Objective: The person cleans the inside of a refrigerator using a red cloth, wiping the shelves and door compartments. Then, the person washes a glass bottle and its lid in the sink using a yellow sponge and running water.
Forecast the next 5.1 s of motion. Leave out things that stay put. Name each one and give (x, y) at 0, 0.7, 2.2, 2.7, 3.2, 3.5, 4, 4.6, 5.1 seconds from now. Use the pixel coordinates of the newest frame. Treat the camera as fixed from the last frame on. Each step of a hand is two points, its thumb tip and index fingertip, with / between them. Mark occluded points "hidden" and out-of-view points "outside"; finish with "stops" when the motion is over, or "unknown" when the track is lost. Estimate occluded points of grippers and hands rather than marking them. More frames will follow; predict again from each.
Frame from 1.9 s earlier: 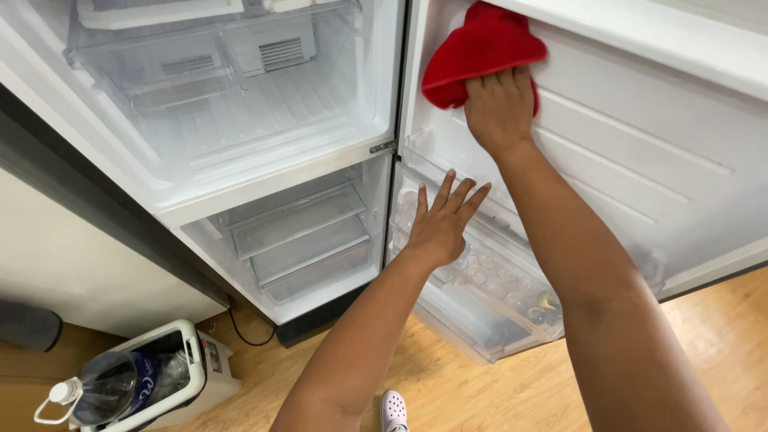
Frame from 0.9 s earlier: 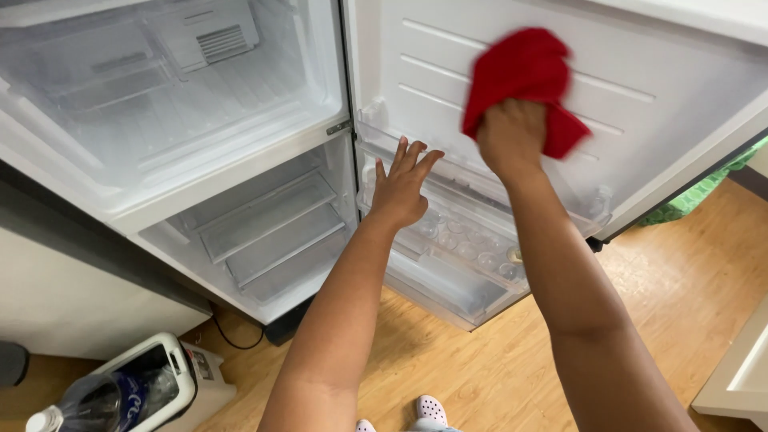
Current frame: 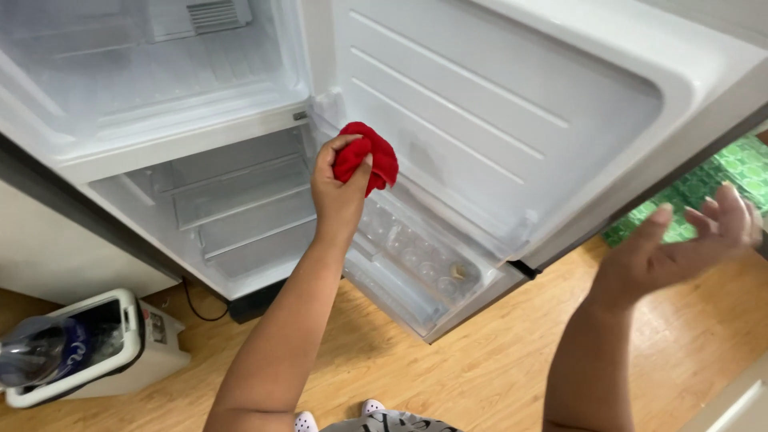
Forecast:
red cloth: (366, 156) (372, 172) outside outside outside outside outside outside outside
freezer door: (504, 120) (477, 143) (47, 55) (41, 29) outside outside hidden hidden hidden
left hand: (368, 153)/(355, 136) (382, 183)/(369, 157) outside outside outside outside outside outside outside
right hand: (673, 205)/(726, 195) (598, 274)/(593, 226) outside (1, 127)/outside outside outside outside outside outside

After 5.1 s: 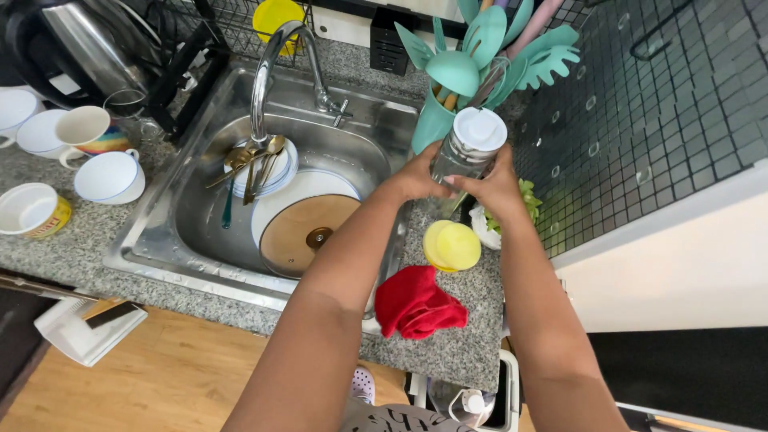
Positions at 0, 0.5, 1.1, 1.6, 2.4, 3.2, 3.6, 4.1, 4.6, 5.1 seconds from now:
glass bottle with handle: (460, 166) (454, 183) (339, 184) (297, 193) (300, 178) (298, 179) (299, 183) (287, 180) (301, 178) (308, 175)
white bottle lid: (479, 130) (471, 148) (351, 161) (323, 183) (318, 164) (330, 162) (328, 159) (304, 138) (324, 131) (431, 169)
left hand: (454, 198)/(445, 136) (455, 217)/(448, 149) (348, 214)/(324, 153) (319, 224)/(299, 169) (307, 211)/(300, 158) (302, 173)/(291, 141) (307, 171)/(306, 163) (293, 162)/(281, 171) (294, 163)/(286, 174) (297, 168)/(282, 181)
right hand: (451, 180)/(489, 135) (447, 199)/(481, 145) (344, 212)/(359, 150) (312, 218)/(343, 155) (311, 182)/(332, 150) (330, 190)/(335, 153) (329, 188)/(342, 151) (310, 157)/(317, 159) (344, 145)/(349, 144) (441, 171)/(447, 170)

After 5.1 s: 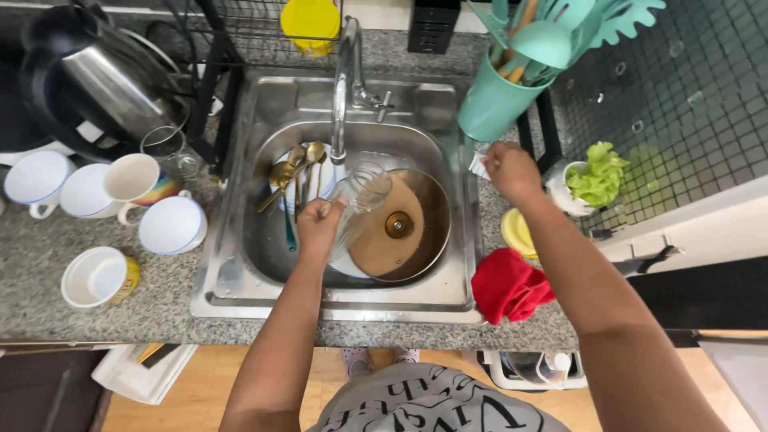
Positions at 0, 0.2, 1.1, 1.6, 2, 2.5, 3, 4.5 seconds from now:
glass bottle with handle: (356, 204) (357, 205) (370, 208) (364, 209) (348, 213) (354, 213) (344, 210) (338, 206)
yellow sponge: (516, 230) (516, 230) (503, 212) (414, 179) (367, 209) (364, 223) (362, 209) (340, 176)
left hand: (342, 199)/(331, 217) (343, 201)/(331, 219) (356, 209)/(342, 227) (350, 205)/(346, 219) (343, 208)/(327, 222) (353, 213)/(332, 216) (343, 203)/(325, 214) (334, 206)/(325, 207)
right hand: (485, 160)/(491, 157) (480, 188)/(493, 172) (508, 221)/(517, 208) (429, 178)/(429, 168) (369, 197)/(366, 193) (379, 219)/(358, 216) (380, 220)/(350, 203) (342, 188)/(337, 165)

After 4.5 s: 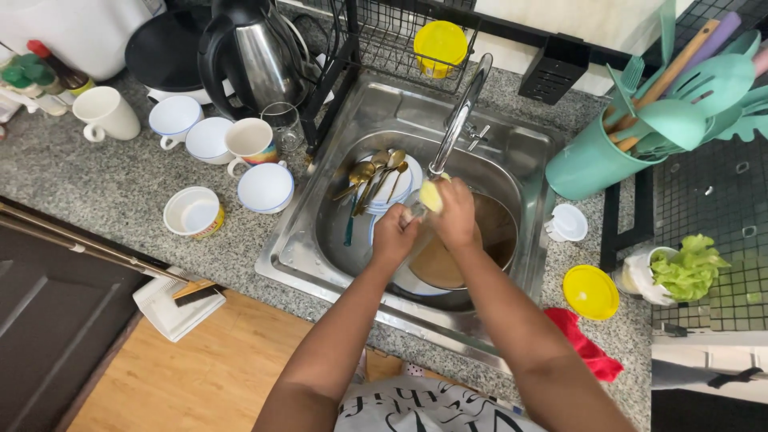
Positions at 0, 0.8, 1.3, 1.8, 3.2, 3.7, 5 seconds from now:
glass bottle with handle: (420, 222) (395, 233) (395, 213) (373, 193) (392, 196) (411, 218) (426, 224)
yellow sponge: (432, 194) (399, 206) (423, 192) (403, 203) (435, 196) (427, 191) (446, 184)
left hand: (416, 221)/(407, 220) (381, 219)/(370, 200) (371, 208)/(362, 191) (363, 200)/(351, 185) (369, 193)/(359, 168) (396, 227)/(392, 213) (400, 226)/(399, 208)
right hand: (430, 206)/(433, 184) (388, 215)/(401, 189) (419, 192)/(423, 199) (396, 212)/(403, 187) (424, 201)/(428, 185) (423, 197)/(436, 182) (450, 184)/(450, 187)

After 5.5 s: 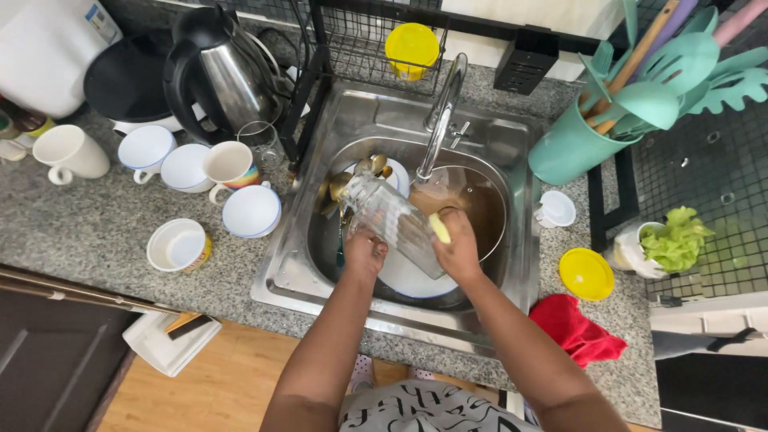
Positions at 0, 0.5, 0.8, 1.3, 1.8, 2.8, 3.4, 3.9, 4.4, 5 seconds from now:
glass bottle with handle: (394, 223) (391, 212) (391, 208) (407, 235) (412, 235) (413, 247) (402, 216) (364, 201) (371, 201) (395, 210)
yellow sponge: (439, 227) (460, 220) (466, 220) (387, 191) (404, 159) (446, 192) (419, 158) (408, 183) (401, 181) (421, 186)
left hand: (373, 233)/(366, 213) (365, 221)/(358, 213) (364, 224)/(355, 214) (387, 235)/(381, 225) (384, 240)/(386, 221) (388, 232)/(400, 214) (371, 219)/(376, 198) (332, 199)/(331, 200) (342, 205)/(335, 197) (364, 204)/(360, 198)
right hand: (440, 235)/(440, 215) (455, 214)/(433, 214) (458, 221)/(451, 220) (386, 203)/(392, 167) (387, 169)/(384, 172) (438, 209)/(434, 197) (404, 175)/(401, 170) (394, 182)/(387, 176) (392, 192)/(383, 177) (414, 192)/(410, 189)

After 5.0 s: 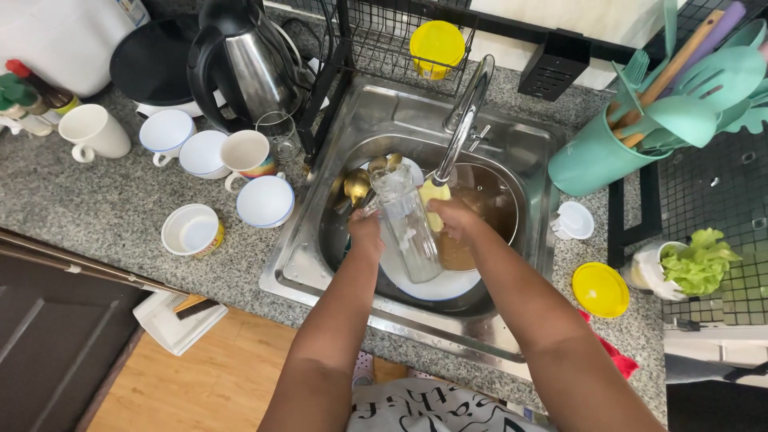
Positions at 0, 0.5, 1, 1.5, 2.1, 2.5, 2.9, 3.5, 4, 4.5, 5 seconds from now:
glass bottle with handle: (406, 224) (402, 233) (396, 242) (389, 244) (399, 251) (348, 258) stops
white bottle lid: (574, 221) (574, 221) (574, 221) (574, 221) (574, 221) (574, 221) (574, 221) (506, 218) (399, 229) (373, 237) (384, 230)
yellow sponge: (434, 199) (425, 205) (402, 208) (399, 214) (443, 215) (561, 228) (552, 250) (515, 243) (409, 213) (376, 218) (401, 208)
left hand: (376, 213)/(372, 206) (370, 228)/(367, 223) (365, 250)/(360, 248) (363, 251)/(360, 250) (400, 232)/(360, 227) (514, 235)/(517, 223) (539, 222)/(538, 219) (490, 212)/(503, 214) (408, 236)/(398, 207) (374, 241)/(374, 216) (381, 233)/(380, 212)
right hand: (427, 205)/(423, 201) (420, 214)/(413, 200) (400, 221)/(395, 212) (395, 225)/(390, 208) (443, 223)/(447, 207) (558, 239)/(578, 223) (559, 259)/(563, 238) (514, 251)/(526, 233) (417, 230)/(426, 206) (390, 228)/(385, 215) (397, 219)/(412, 198)

